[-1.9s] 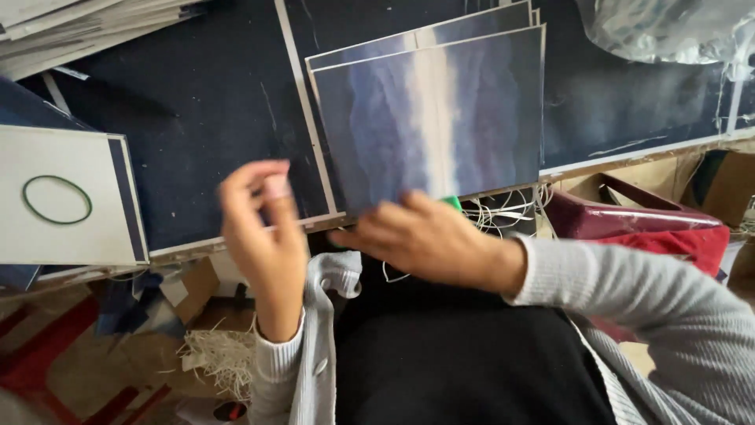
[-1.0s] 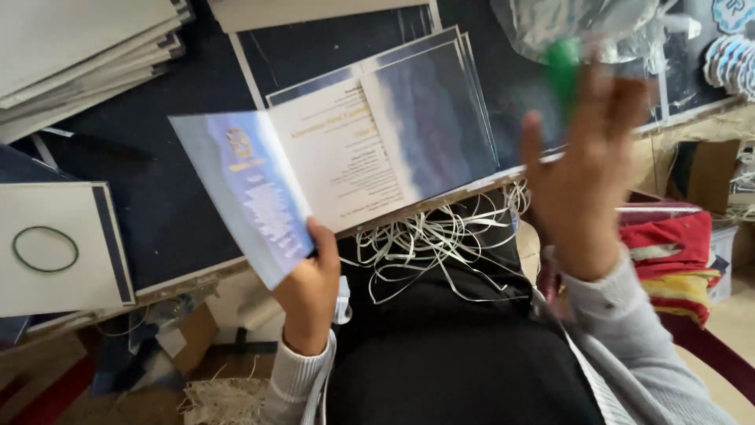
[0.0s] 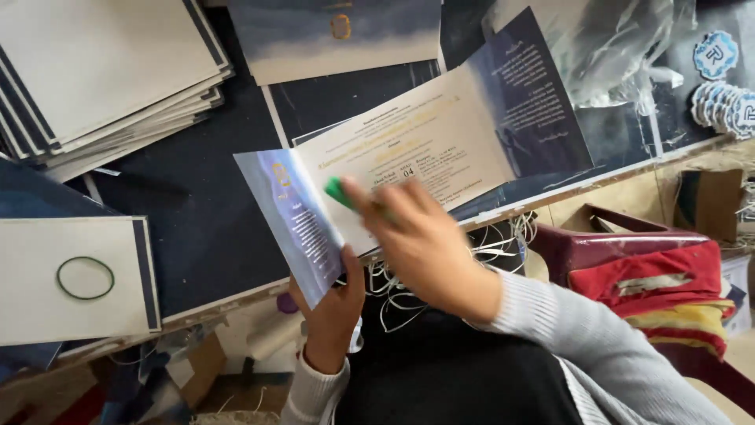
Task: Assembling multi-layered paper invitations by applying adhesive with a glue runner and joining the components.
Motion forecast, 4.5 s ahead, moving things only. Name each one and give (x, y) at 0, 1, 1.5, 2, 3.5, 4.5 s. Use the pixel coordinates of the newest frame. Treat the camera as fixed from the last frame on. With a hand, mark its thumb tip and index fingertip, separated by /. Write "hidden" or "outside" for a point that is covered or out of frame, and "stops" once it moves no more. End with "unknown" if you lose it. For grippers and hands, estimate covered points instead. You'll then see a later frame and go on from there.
green lighter-shaped tool: (348, 196) (640, 115) (391, 180) (432, 185) (428, 172) (421, 340)
blue gatefold invitation card: (403, 159) (428, 155) (398, 161) (395, 164) (395, 164) hidden
blue invitation cover with brown backing: (337, 31) (337, 31) (362, 15) outside (386, 164) (386, 164)
blue gatefold invitation card: (106, 59) (106, 59) (106, 59) (106, 59) outside (457, 227)
left hand: (344, 254)/(336, 244) (364, 241)/(360, 189) unknown
right hand: (380, 219)/(353, 188) (651, 114)/(637, 90) (408, 195)/(384, 164) (453, 202)/(426, 164) (430, 169)/(424, 150) (394, 315)/(400, 317)

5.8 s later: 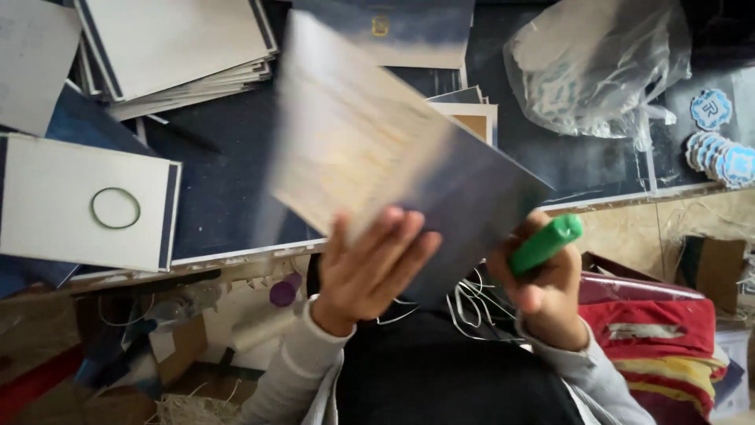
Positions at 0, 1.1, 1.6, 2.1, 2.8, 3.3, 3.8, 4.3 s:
green lighter-shaped tool: (545, 244) (550, 212) (496, 169) (498, 166) (497, 164) (507, 164) (513, 164) (501, 162)
blue gatefold invitation card: (401, 177) (425, 157) (417, 112) (418, 118) (417, 110) (408, 121) (405, 132) (413, 114)
left hand: (410, 244)/(428, 239) (351, 211)/(338, 226) (332, 193)/(318, 206) (327, 202)/(317, 217) (336, 186)/(326, 200) (346, 170)/(335, 185) (349, 166)/(336, 185) (346, 174)/(336, 191)
right hand: (519, 280)/(515, 221) (505, 194)/(534, 160) (478, 157)/(489, 128) (477, 156)/(488, 126) (476, 154)/(486, 127) (483, 155)/(492, 132) (484, 155)/(496, 134) (480, 155)/(489, 129)

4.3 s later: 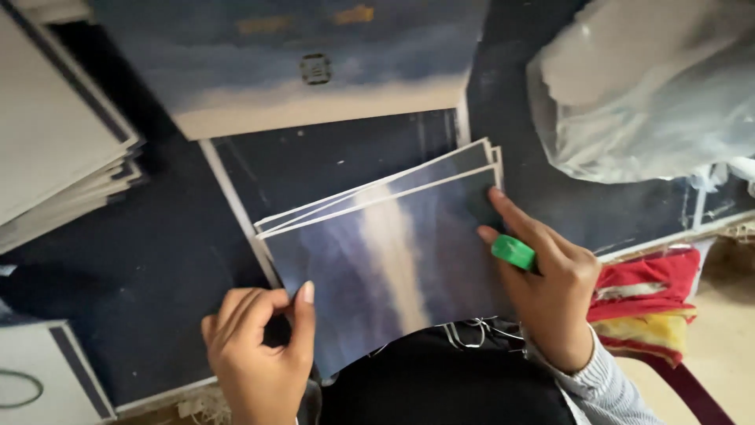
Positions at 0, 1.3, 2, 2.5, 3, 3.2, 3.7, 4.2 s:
green lighter-shaped tool: (514, 251) (572, 243) (540, 252) (514, 308) (457, 191) (334, 349) (418, 315) (444, 305)
blue gatefold invitation card: (392, 269) (401, 279) (407, 286) (406, 282) (400, 314) (387, 298) (385, 313) (384, 324)
left hand: (305, 286)/(296, 317) (329, 290)/(289, 312) (328, 285)/(285, 305) (340, 289)/(282, 315) (328, 317)/(295, 339) (331, 349)/(303, 355) (229, 387)/(239, 359) (345, 349)/(280, 329)
right hand: (484, 229)/(498, 197) (509, 259)/(514, 229) (501, 282)/(513, 283) (526, 286)/(487, 291) (480, 197)/(457, 182) (361, 319)/(304, 336) (339, 320)/(267, 341) (439, 320)/(448, 287)

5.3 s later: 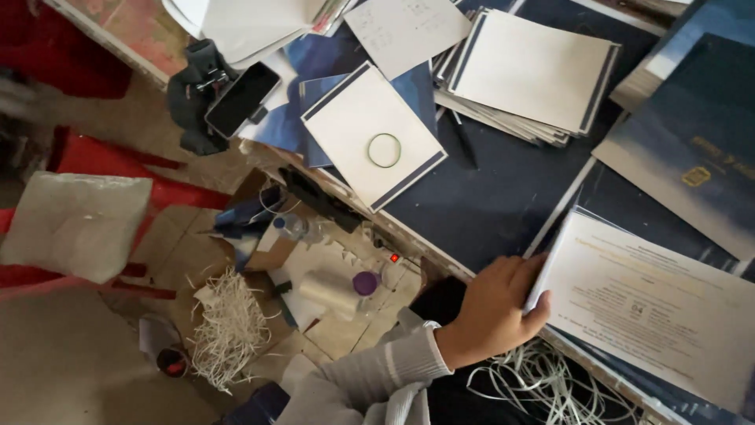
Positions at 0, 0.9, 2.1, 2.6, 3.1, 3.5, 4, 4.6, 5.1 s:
green lighter-shaped tool: hidden (675, 339) (644, 303) (644, 301) (690, 357) outside (679, 333) (634, 361) (602, 347)
blue gatefold invitation card: (643, 301) (687, 305) (689, 305) (689, 305) (689, 305) hidden hidden hidden hidden
blue invitation cover with brown backing: (696, 142) (696, 142) hidden hidden hidden (664, 294) (652, 298) stops
blue gatefold invitation card: (531, 71) (531, 71) (531, 71) (531, 71) (531, 71) (531, 71) (513, 79) (650, 154) outside

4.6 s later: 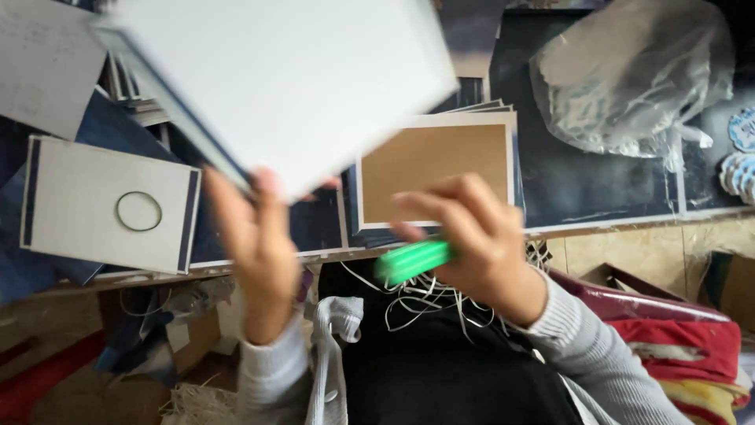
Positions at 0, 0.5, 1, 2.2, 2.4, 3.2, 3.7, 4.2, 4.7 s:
green lighter-shaped tool: (415, 260) (391, 266) (519, 206) (518, 293) (603, 263) (753, 209) (666, 205) (522, 186) (511, 170)
blue gatefold invitation card: (277, 83) (463, 143) (462, 179) (324, 187) (466, 219) (596, 188) (481, 185) (440, 127) (433, 123)
thin white adhesive backing strip: hidden (379, 147) (431, 201) hidden hidden hidden hidden hidden hidden
left hand: (260, 173)/(229, 129) (391, 209)/(380, 168) (402, 238)/(410, 221) (277, 228)/(308, 232) (450, 280)/(467, 272) (428, 208)/(446, 171) (387, 206)/(398, 182) (354, 203)/(334, 208) (343, 207)/(327, 219)
right hand: (398, 220)/(405, 195) (414, 223)/(408, 222) (441, 261)/(455, 249) (496, 347)/(489, 307) (524, 288)/(529, 246) (717, 203)/outside (586, 207)/(638, 152) (509, 184)/(529, 141) (508, 169)/(510, 130)

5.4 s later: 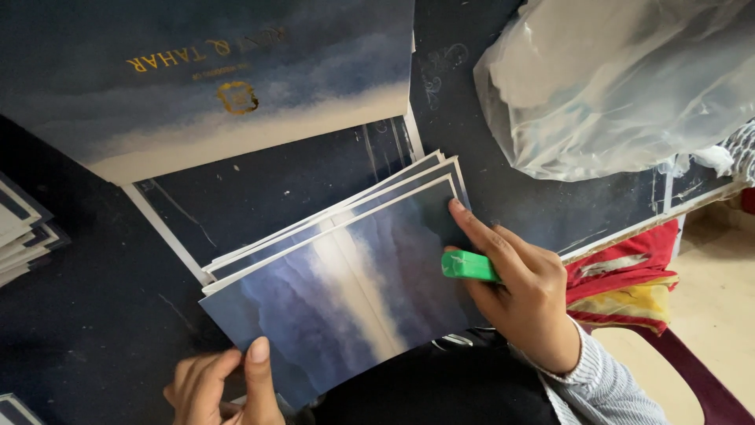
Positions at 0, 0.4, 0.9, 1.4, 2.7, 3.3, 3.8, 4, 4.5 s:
green lighter-shaped tool: (471, 266) (471, 265) (475, 257) (485, 253) (478, 221) (472, 242) (480, 238) (479, 240) (468, 215)
blue gatefold invitation card: (348, 289) (350, 286) (356, 295) (362, 295) (376, 321) (365, 314) (361, 306) (360, 304) (471, 349)
left hand: (261, 337)/(247, 358) (262, 334)/(249, 354) (265, 326)/(254, 348) (269, 335)/(258, 369) (298, 411)/outside (271, 381)/(276, 384) (255, 360)/(261, 379) (250, 362)/(258, 374) outside
right hand: (451, 249)/(458, 208) (451, 247)/(457, 206) (466, 250)/(460, 210) (457, 238)/(465, 208) (449, 227)/(456, 192) (446, 240)/(450, 203) (446, 233)/(453, 198) (448, 234)/(454, 198) (467, 238)/(455, 200)

